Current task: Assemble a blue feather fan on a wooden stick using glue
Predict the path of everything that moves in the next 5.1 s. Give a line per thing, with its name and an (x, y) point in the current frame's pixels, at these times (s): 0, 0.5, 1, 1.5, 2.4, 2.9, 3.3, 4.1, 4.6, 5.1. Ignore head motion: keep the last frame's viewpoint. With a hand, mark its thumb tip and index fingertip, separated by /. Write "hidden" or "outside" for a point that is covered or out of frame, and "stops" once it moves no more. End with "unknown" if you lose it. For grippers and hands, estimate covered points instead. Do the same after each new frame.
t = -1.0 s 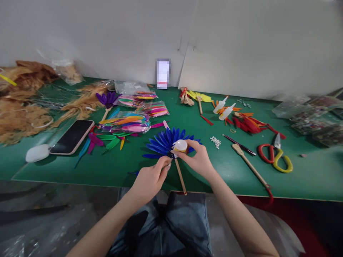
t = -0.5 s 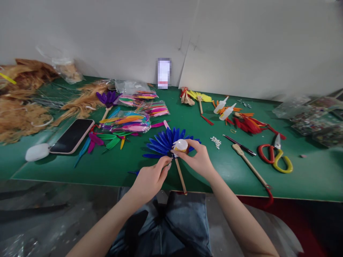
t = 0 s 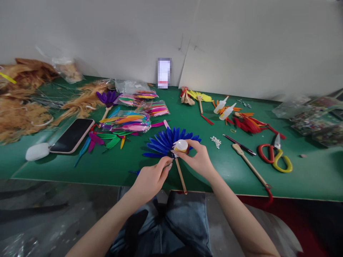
white glue bottle with yellow label: (181, 146) (181, 147) (180, 146) (181, 146) (181, 146) (183, 146) (186, 145) (205, 131) (209, 127) (210, 121)
right hand: (175, 151)/(177, 148) (175, 151)/(178, 148) (175, 151)/(178, 148) (175, 151)/(178, 148) (176, 151)/(178, 148) (177, 150)/(180, 148) (179, 149)/(182, 147) (195, 132)/(200, 126) (210, 123)/(207, 124) (213, 122)/(205, 124)

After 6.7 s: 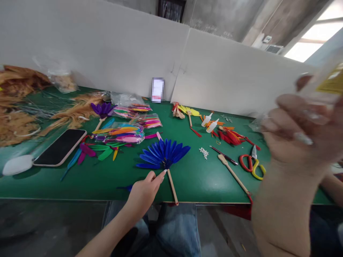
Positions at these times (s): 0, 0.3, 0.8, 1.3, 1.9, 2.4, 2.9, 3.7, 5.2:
white glue bottle with yellow label: (327, 86) (219, 106) (182, 120) (182, 122) stops
blue feather: (129, 188) (129, 188) (129, 188) (128, 188) (129, 188) (129, 188) (128, 188) (124, 181) (149, 159)
left hand: (159, 181)/(164, 171) (159, 180)/(164, 172) (159, 180)/(164, 172) (158, 180)/(163, 171) (159, 180)/(163, 171) (160, 180)/(164, 171) (159, 181)/(164, 172) (130, 156)/(132, 138) (156, 157)/(148, 163)
right hand: outside/(305, 80) (216, 113)/(216, 113) (181, 124)/(182, 122) unknown

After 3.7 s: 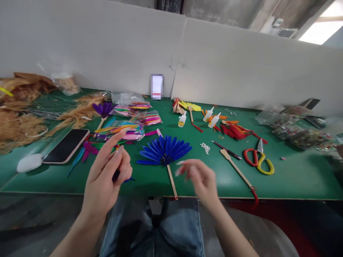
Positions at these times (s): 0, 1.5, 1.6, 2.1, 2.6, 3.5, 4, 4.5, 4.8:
blue feather: (117, 176) (148, 156) (149, 156) (149, 156) (150, 157) (150, 155) (153, 155) hidden hidden
left hand: (124, 153)/(125, 135) (154, 154)/(147, 160) (155, 154)/(148, 160) (156, 155)/(149, 160) (147, 151)/(141, 153) (150, 154)/(149, 152) (154, 170)/(157, 153) (129, 160)/(133, 145) (132, 165)/(137, 150)
right hand: (189, 169)/(180, 164) (176, 176)/(175, 160) (172, 177)/(172, 159) (168, 180)/(166, 161) (167, 179)/(165, 162) (170, 176)/(168, 158) (169, 180)/(167, 161) unknown

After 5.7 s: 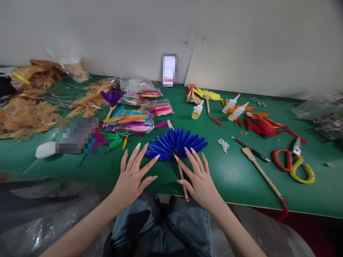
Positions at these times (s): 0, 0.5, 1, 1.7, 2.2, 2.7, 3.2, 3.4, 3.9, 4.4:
left hand: (153, 174)/(159, 158) (142, 165)/(146, 149) (154, 171)/(155, 154) (140, 163)/(140, 156) (144, 153)/(142, 155) (145, 153)/(143, 159) (145, 156)/(143, 160) (144, 156)/(141, 160) (145, 153)/(143, 159) (146, 154)/(144, 160)

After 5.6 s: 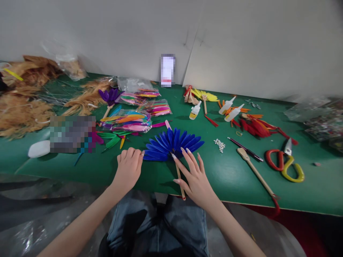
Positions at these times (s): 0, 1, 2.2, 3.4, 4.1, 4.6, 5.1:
clear bag of multicolored feathers: (126, 122) (126, 122) (128, 120) (163, 121) (163, 129) (147, 106) (111, 123)
left hand: (143, 155)/(141, 160) (104, 152)/(107, 150) (112, 110)/(110, 114) (120, 113)/(122, 121) (131, 111)/(131, 106) unknown
right hand: (174, 179)/(174, 157) (207, 162)/(199, 170) (216, 162)/(203, 164) (182, 125)/(189, 121) (183, 124)/(177, 123) (156, 106)/(155, 111) (122, 153)/(112, 144)

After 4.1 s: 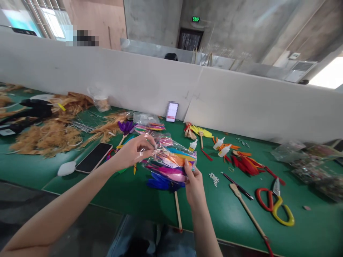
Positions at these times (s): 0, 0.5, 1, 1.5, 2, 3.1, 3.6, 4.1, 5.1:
clear bag of multicolored feathers: (169, 161) (157, 139) (127, 150) stops
blue feather: hidden hidden (145, 176) (171, 187) (153, 176) (164, 173) (165, 173) stops
right hand: (185, 162)/(180, 159) (167, 145)/(164, 146) (151, 179)/(139, 172) (165, 204)/(160, 226) (187, 213)/(181, 220) (188, 196)/(186, 186) (184, 191)/(181, 185) (178, 204)/(184, 183) (175, 205)/(176, 184)

